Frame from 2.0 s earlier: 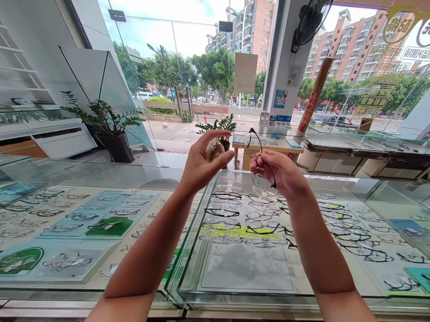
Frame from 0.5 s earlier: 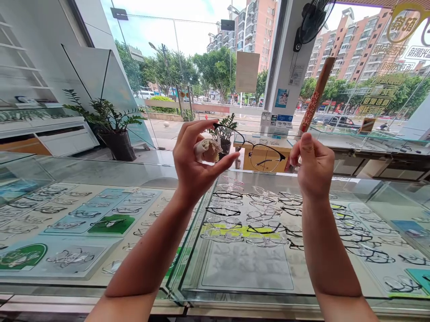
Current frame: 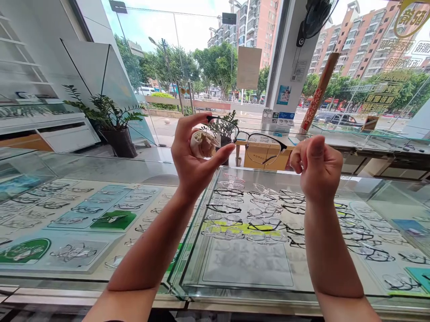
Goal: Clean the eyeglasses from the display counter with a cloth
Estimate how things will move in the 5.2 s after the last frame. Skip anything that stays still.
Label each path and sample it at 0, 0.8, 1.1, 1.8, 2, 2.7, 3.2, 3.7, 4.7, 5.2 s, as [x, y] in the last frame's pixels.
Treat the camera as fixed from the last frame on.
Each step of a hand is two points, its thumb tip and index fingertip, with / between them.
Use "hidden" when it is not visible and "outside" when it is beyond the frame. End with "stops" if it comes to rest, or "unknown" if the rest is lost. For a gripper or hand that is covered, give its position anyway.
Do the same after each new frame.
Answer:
black half-rim eyeglasses: [246, 140] [250, 134] [252, 132] [252, 133] [252, 134] [253, 133] [251, 133] stops
beige cleaning cloth: [204, 145] [211, 148] [213, 149] [214, 152] [214, 152] [214, 152] [213, 148] [212, 148] [213, 149] [208, 146]
left hand: [236, 151]/[210, 117] [241, 144]/[217, 126] [241, 146]/[223, 125] [242, 148]/[222, 123] [244, 149]/[222, 124] [243, 148]/[223, 124] [241, 146]/[225, 124] [240, 146]/[225, 126] [243, 149]/[222, 129] [238, 146]/[220, 125]
right hand: [317, 137]/[307, 169] [263, 151]/[278, 129] [268, 147]/[283, 123] [265, 148]/[276, 128] [264, 149]/[276, 128] [267, 149]/[277, 126] [270, 148]/[278, 125] [269, 148]/[278, 125] [267, 149]/[272, 130] [268, 148]/[274, 125]

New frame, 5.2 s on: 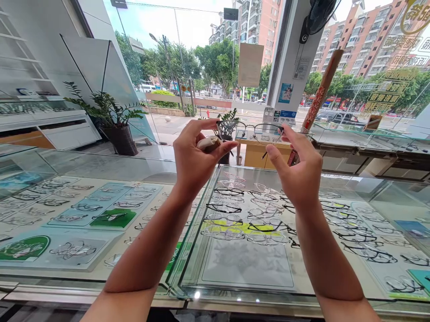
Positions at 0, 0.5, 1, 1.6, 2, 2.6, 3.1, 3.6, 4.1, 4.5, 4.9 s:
black half-rim eyeglasses: [250, 131] [249, 127] [245, 128] [245, 128] [246, 127] [250, 135] [257, 136] [259, 137] [261, 147] [259, 152] [263, 153]
beige cleaning cloth: [208, 144] [211, 148] [215, 146] [214, 151] [213, 147] [213, 153] [220, 151] [222, 150] [230, 156] [230, 161] [229, 160]
left hand: [239, 145]/[221, 123] [236, 142]/[213, 115] [238, 140]/[217, 115] [239, 146]/[211, 117] [237, 142]/[215, 116] [240, 150]/[211, 121] [247, 153]/[225, 118] [248, 153]/[229, 119] [256, 162]/[244, 127] [257, 171]/[248, 133] [256, 170]/[244, 128]
right hand: [270, 147]/[277, 123] [269, 144]/[280, 113] [267, 145]/[277, 115] [264, 146]/[276, 118] [265, 145]/[277, 119] [294, 141]/[285, 131] [299, 138]/[284, 135] [301, 141]/[287, 131] [271, 150]/[267, 151] [267, 158]/[266, 160] [267, 158]/[267, 159]

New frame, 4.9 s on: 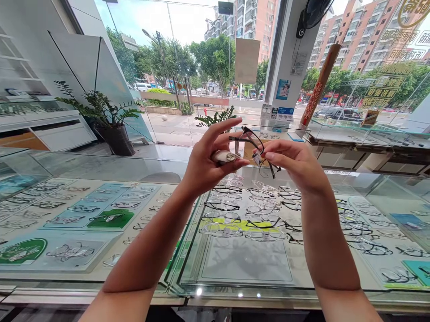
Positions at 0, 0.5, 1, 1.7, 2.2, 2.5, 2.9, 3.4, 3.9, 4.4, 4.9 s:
black half-rim eyeglasses: [258, 150] [252, 137] [249, 147] [307, 202] [307, 208] [306, 210] [303, 215] stops
black-framed eyeglasses: hidden hidden hidden hidden hidden hidden [299, 199] [296, 195] [267, 185] [240, 185] [246, 191]
beige cleaning cloth: [224, 157] [231, 158] [224, 151] [290, 191] [299, 201] [296, 203] [295, 194] [295, 190] [253, 181] [226, 185] [230, 192]
left hand: [252, 167]/[239, 124] [254, 156]/[252, 157] [248, 153]/[243, 156] [293, 198]/[288, 200] [298, 207]/[293, 208] [296, 210]/[292, 210] [294, 201]/[291, 200] [295, 197]/[292, 197] [272, 186]/[263, 187] [243, 185]/[239, 188] [248, 193]/[244, 196]
right hand: [263, 155]/[262, 156] [259, 147]/[256, 149] [282, 146]/[271, 147] [334, 171]/[331, 175] [331, 172]/[330, 174] [330, 172]/[330, 175] [331, 174]/[325, 174] [335, 175]/[329, 174] [336, 175]/[329, 176] [245, 192]/[246, 199] [248, 201]/[250, 207]

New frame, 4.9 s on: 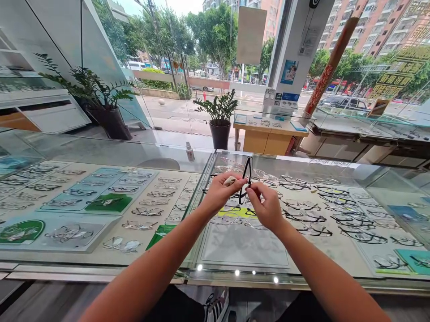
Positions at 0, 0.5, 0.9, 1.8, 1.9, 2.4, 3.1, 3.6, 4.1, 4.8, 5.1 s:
black-framed eyeglasses: [246, 180] [246, 180] [242, 175] [251, 182] [253, 181] [246, 179] [225, 165] [243, 177] [250, 178] [261, 176] [262, 176]
beige cleaning cloth: [229, 181] [231, 182] [229, 178] [236, 186] [238, 186] [231, 182] [213, 169] [230, 179] [233, 183] [202, 165] [189, 171]
left hand: [248, 182]/[243, 185] [249, 181]/[245, 184] [244, 177]/[243, 180] [251, 186]/[249, 188] [252, 186]/[250, 189] [247, 180]/[244, 183] [228, 163]/[225, 168] [245, 177]/[242, 180] [250, 184]/[249, 185] [203, 163]/[200, 160] [193, 174]/[184, 167]
right hand: [248, 190]/[249, 196] [252, 188]/[251, 191] [270, 175]/[268, 169] [255, 187]/[265, 173] [257, 187]/[265, 170] [253, 185]/[258, 175] [248, 187]/[258, 190] [241, 194]/[245, 176] [242, 194]/[242, 185] [255, 183]/[250, 180] [257, 183]/[251, 180]

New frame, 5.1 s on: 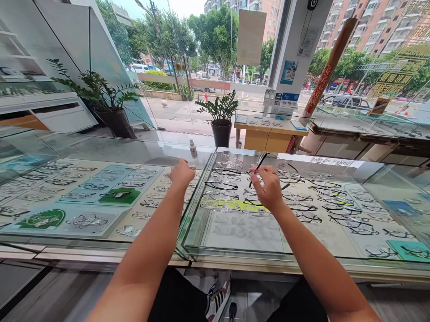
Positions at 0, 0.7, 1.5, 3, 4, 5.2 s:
beige cleaning cloth: [192, 167] [190, 169] [186, 173] stops
small spray bottle: [193, 148] [199, 155] [214, 171] [232, 186] hidden [159, 161]
right hand: [253, 174]/[248, 172] [252, 173]/[248, 168] [254, 172]/[248, 174] [252, 173]/[242, 179] [255, 169]/[247, 174] [255, 170]/[247, 176]

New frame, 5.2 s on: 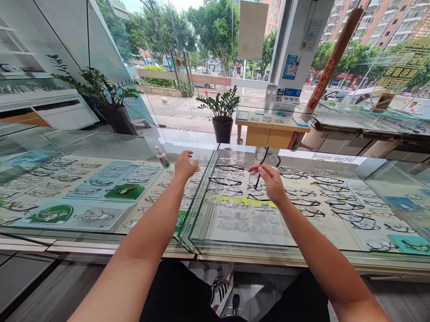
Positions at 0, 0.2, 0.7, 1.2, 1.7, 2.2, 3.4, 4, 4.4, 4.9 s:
black-framed eyeglasses: [261, 167] [262, 167] [261, 167] [261, 167] [263, 165] [260, 167] [258, 167] [257, 169] [256, 169] [251, 165]
beige cleaning cloth: [196, 168] [192, 167] [190, 164] [195, 165] [228, 155] [240, 170] [242, 174] [244, 181] [245, 180] [240, 175]
left hand: [196, 162]/[195, 155] [195, 167]/[196, 160] [194, 163]/[190, 159] [195, 160]/[188, 156] [221, 157]/[219, 153] [243, 171]/[246, 168] [242, 171]/[243, 175] [250, 180]/[251, 187] [252, 184]/[254, 188] [250, 177]/[250, 178]
right hand: [258, 166]/[250, 171] [259, 166]/[251, 171] [259, 167]/[250, 172] [258, 167]/[250, 172] [261, 165]/[252, 168] [259, 167]/[250, 172] [255, 169]/[248, 173] [252, 171]/[244, 174] [253, 170]/[243, 174] [249, 173]/[240, 165]

